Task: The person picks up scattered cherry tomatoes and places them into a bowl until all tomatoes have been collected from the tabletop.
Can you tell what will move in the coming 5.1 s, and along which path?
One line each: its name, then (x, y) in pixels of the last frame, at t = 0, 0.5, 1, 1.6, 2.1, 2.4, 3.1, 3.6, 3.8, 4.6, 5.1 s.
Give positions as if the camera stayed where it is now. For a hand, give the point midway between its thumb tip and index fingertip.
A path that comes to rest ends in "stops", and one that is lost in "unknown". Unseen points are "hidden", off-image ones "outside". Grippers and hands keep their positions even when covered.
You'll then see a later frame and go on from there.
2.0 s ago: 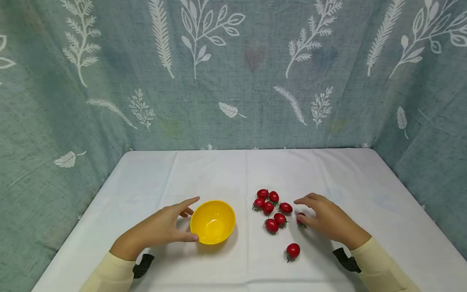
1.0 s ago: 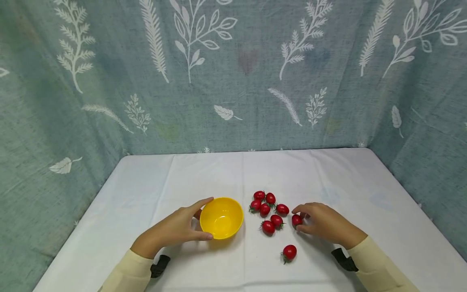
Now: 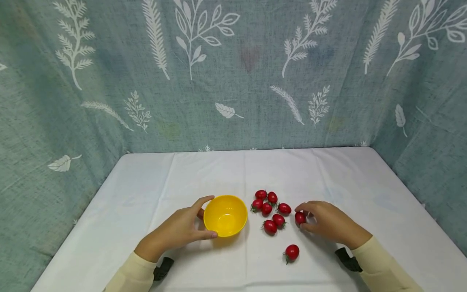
red cherry tomato: (300, 217) (289, 213) (261, 207) (238, 210) (234, 212) (234, 213) (235, 218) (235, 219) (235, 219) (231, 221) (231, 221)
right hand: (289, 220) (278, 215) (251, 209) (228, 212) (224, 213) (223, 214) (225, 218) (224, 219) (223, 220) (226, 213) (239, 197)

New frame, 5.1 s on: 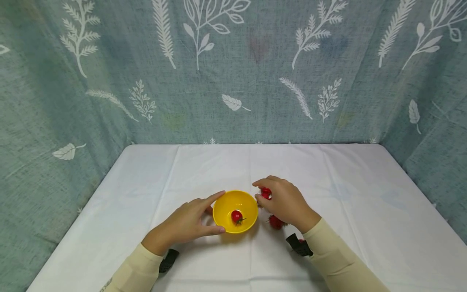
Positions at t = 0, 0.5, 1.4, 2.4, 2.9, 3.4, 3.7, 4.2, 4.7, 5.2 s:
red cherry tomato: hidden hidden (278, 192) (278, 192) (278, 192) (278, 188) (274, 185) (267, 185) (253, 193) (244, 205)
right hand: (245, 192) (262, 184) (268, 193) (267, 194) (267, 193) (266, 189) (262, 188) (256, 187) (243, 195) (234, 207)

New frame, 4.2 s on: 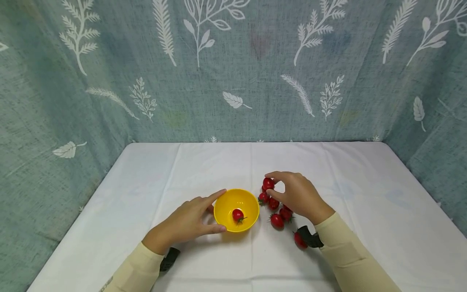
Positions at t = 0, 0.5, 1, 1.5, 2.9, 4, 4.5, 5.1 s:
red cherry tomato: (269, 183) (254, 191) (245, 204) (244, 207) (242, 211) stops
right hand: (257, 186) (245, 194) (235, 206) (233, 208) (232, 211) (244, 193) (251, 194) (252, 201)

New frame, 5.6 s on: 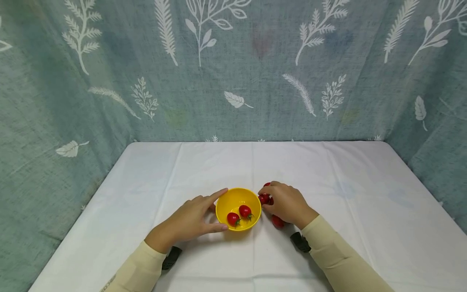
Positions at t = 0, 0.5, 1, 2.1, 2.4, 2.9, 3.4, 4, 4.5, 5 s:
red cherry tomato: (264, 198) (263, 194) (263, 191) (253, 195) (250, 199) (249, 206) (249, 208) (249, 208) (243, 205) (243, 205)
right hand: (252, 201) (251, 198) (250, 193) (241, 197) (239, 200) (237, 207) (237, 208) (237, 207) (238, 203) (248, 192)

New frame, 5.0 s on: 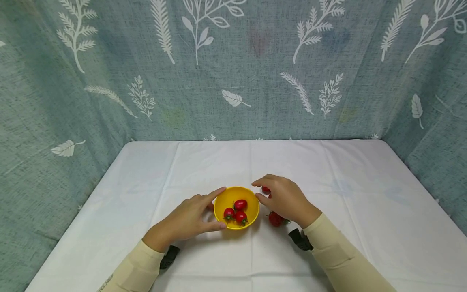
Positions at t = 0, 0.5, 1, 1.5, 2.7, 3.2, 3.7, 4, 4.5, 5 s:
red cherry tomato: (266, 189) (266, 189) (267, 187) (269, 189) (269, 191) (265, 187) (259, 186) (255, 187) (249, 193) (246, 198)
right hand: (245, 191) (254, 188) (257, 189) (260, 190) (258, 191) (255, 190) (249, 188) (246, 189) (240, 195) (237, 200)

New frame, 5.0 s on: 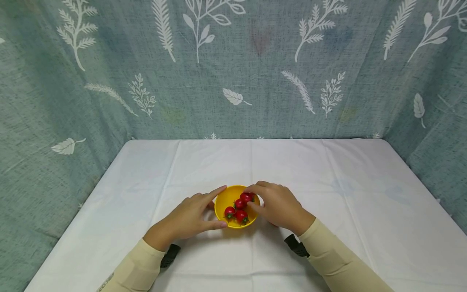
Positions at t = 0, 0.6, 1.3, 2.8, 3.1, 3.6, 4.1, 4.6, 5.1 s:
red cherry tomato: (247, 197) (247, 202) (244, 206) (247, 208) stops
right hand: (237, 199) (235, 205) (236, 207) (254, 196) (257, 198) (258, 200) (256, 202) stops

